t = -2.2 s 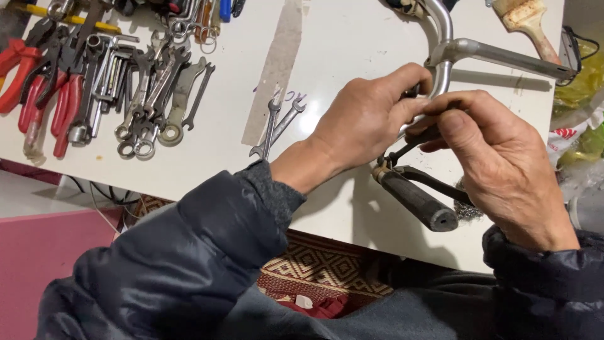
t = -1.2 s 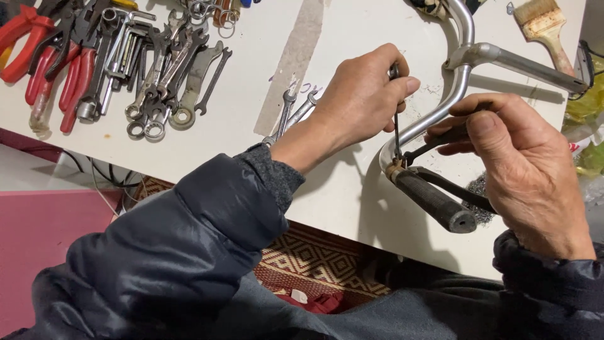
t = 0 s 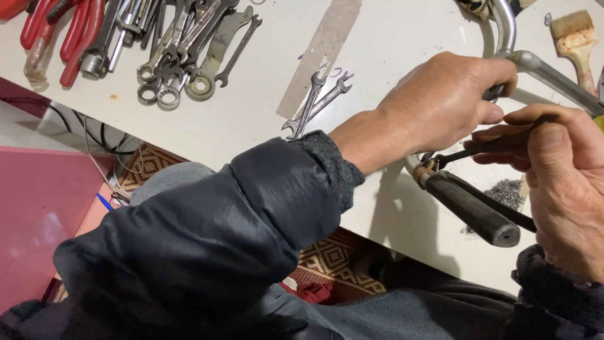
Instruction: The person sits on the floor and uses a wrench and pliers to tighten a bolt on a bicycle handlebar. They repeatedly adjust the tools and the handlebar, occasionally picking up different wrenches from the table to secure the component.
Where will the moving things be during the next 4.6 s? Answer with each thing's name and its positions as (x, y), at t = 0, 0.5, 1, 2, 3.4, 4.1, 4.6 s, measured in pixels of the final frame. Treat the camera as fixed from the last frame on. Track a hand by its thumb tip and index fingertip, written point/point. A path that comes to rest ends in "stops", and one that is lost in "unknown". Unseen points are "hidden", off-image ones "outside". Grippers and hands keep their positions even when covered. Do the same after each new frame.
small dark open-end wrench: (462, 121) (479, 125) (465, 114) (258, 100) (273, 89) stops
steel open-end wrench: (307, 110) (307, 110) (307, 110) (307, 110) (424, 109) (443, 112) (450, 113)
left hand: (504, 110)/(505, 93) (496, 117)/(504, 104) (491, 110)/(506, 88) (271, 66)/(273, 66) (427, 104)/(428, 104) (453, 108)/(457, 117) (460, 111)/(462, 121)
right hand: (544, 124)/(513, 114) (544, 124)/(514, 112) (547, 126)/(515, 112) (530, 129)/(498, 114) (531, 125)/(498, 117) (532, 125)/(499, 114) (536, 121)/(504, 111)

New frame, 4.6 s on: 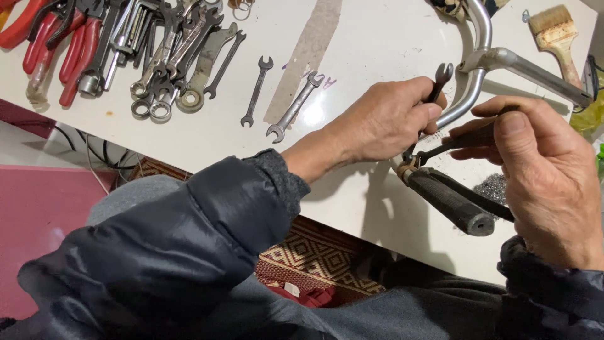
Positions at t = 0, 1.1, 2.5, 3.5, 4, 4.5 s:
steel open-end wrench: (427, 111) (441, 115) (447, 119) (416, 137) (405, 143) (387, 144)
long black open-end wrench: (461, 140) (459, 140) (470, 148) (469, 143) stops
left hand: (435, 108)/(440, 118) (451, 93)/(468, 70) (455, 87)/(450, 87) (438, 79)/(435, 94) (412, 85)/(408, 106) (385, 103)/(387, 128)
right hand: (504, 114)/(476, 107) (494, 123)/(461, 111) (480, 134)/(459, 128) (484, 127)/(459, 118) (491, 127)/(465, 119) (492, 128)/(464, 121)

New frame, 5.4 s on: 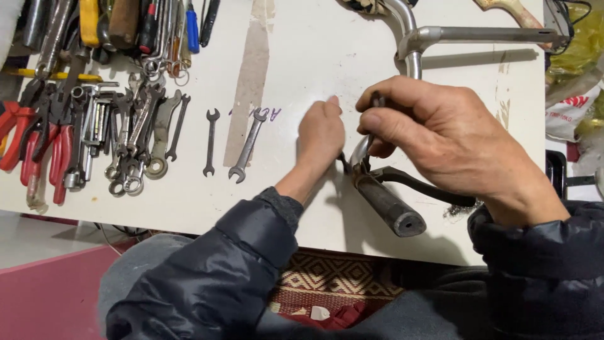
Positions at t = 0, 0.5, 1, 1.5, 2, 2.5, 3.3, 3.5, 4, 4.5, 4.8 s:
steel open-end wrench: (337, 146) (345, 137) (357, 120) (357, 126) (354, 115) (351, 124) (353, 134) (353, 131) (353, 124) (352, 117) (334, 123)
long black open-end wrench: (372, 132) (378, 125) stops
left hand: (329, 96)/(336, 112) (344, 78)/(350, 75) (378, 89)/(373, 78) (377, 111)/(379, 69) (359, 96)/(368, 63) (366, 109)/(367, 71) (367, 126)/(371, 93) (374, 148)/(386, 120) (375, 161)/(395, 148) (363, 98)/(369, 66) (324, 93)/(330, 96)
right hand: (368, 119)/(355, 115) (379, 116)/(367, 108) (386, 116)/(372, 108) (378, 115)/(372, 109) (380, 116)/(371, 105) (377, 114)/(372, 104) (380, 113)/(372, 101) (380, 110)/(375, 100) (383, 112)/(372, 101) (383, 115)/(375, 108) (383, 119)/(374, 111)

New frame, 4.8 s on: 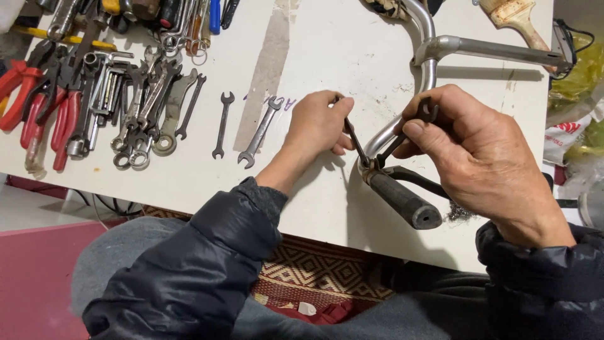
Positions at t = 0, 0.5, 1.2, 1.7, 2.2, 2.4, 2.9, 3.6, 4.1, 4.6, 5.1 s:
steel open-end wrench: (351, 130) (348, 140) (358, 118) (368, 128) (380, 138) (383, 138) (373, 127) (364, 114) (360, 127) (371, 112) (377, 126)
left hand: (346, 101)/(349, 105) (341, 117)/(332, 120) (370, 96)/(366, 69) (405, 145)/(421, 118) (396, 137)/(402, 103) (399, 139)/(405, 106) (403, 155)/(419, 132) (373, 87)/(371, 67) (356, 103)/(348, 89) (383, 98)/(380, 54) (397, 126)/(400, 82)
right hand: (409, 130)/(401, 122) (415, 125)/(408, 120) (413, 123)/(405, 120) (413, 124)/(405, 113) (407, 122)/(401, 118) (406, 120)/(403, 117) (408, 119)/(403, 114) (411, 123)/(403, 119) (418, 121)/(409, 111) (409, 122)/(403, 117) (411, 122)/(405, 116)

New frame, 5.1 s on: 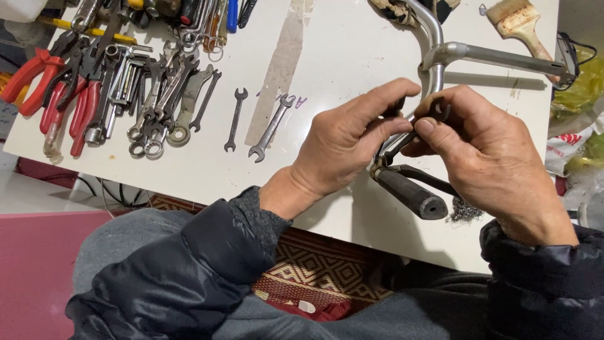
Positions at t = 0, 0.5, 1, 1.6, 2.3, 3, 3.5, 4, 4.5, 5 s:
steel open-end wrench: (389, 128) hidden hidden (383, 120) (367, 124) (385, 122) (371, 118) (382, 121) (370, 121) (382, 120)
left hand: (406, 129)/(415, 87) (410, 154)/(432, 127) (407, 145)/(425, 115) (398, 107)/(407, 70) (370, 100)/(368, 85) (403, 118)/(410, 76) (385, 109)/(384, 71) (397, 103)/(401, 66) (377, 97)/(371, 75) (393, 103)/(403, 68)
right hand: (421, 126)/(414, 120) (417, 124)/(411, 114) (416, 119)/(407, 112) (419, 137)/(406, 116) (419, 141)/(407, 114) (415, 133)/(405, 112) (417, 135)/(407, 111) (413, 135)/(403, 112) (416, 142)/(406, 113) (416, 116)/(405, 105)

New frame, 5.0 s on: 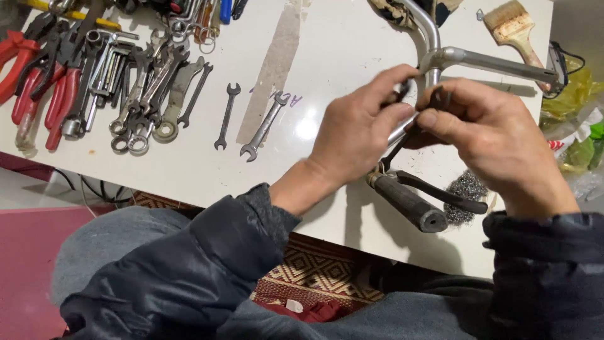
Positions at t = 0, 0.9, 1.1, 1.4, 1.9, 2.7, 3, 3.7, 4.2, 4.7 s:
steel open-end wrench: (390, 123) (369, 125) (378, 121) (403, 131) (366, 138) (367, 137) (364, 117) (400, 151) hidden hidden
left hand: (401, 107)/(414, 72) (376, 102)/(371, 80) (386, 104)/(384, 74) (410, 120)/(419, 84) (369, 115)/(358, 107) (370, 121)/(358, 102) (369, 102)/(363, 66) (402, 157)/(428, 124) (410, 177)/(441, 158) (415, 179)/(451, 172)
right hand: (425, 121)/(413, 109) (416, 132)/(408, 118) (424, 123)/(415, 112) (431, 116)/(422, 108) (429, 127)/(422, 108) (427, 124)/(417, 108) (428, 122)/(418, 109) (424, 124)/(418, 114) (426, 124)/(418, 111) (420, 127)/(413, 114)

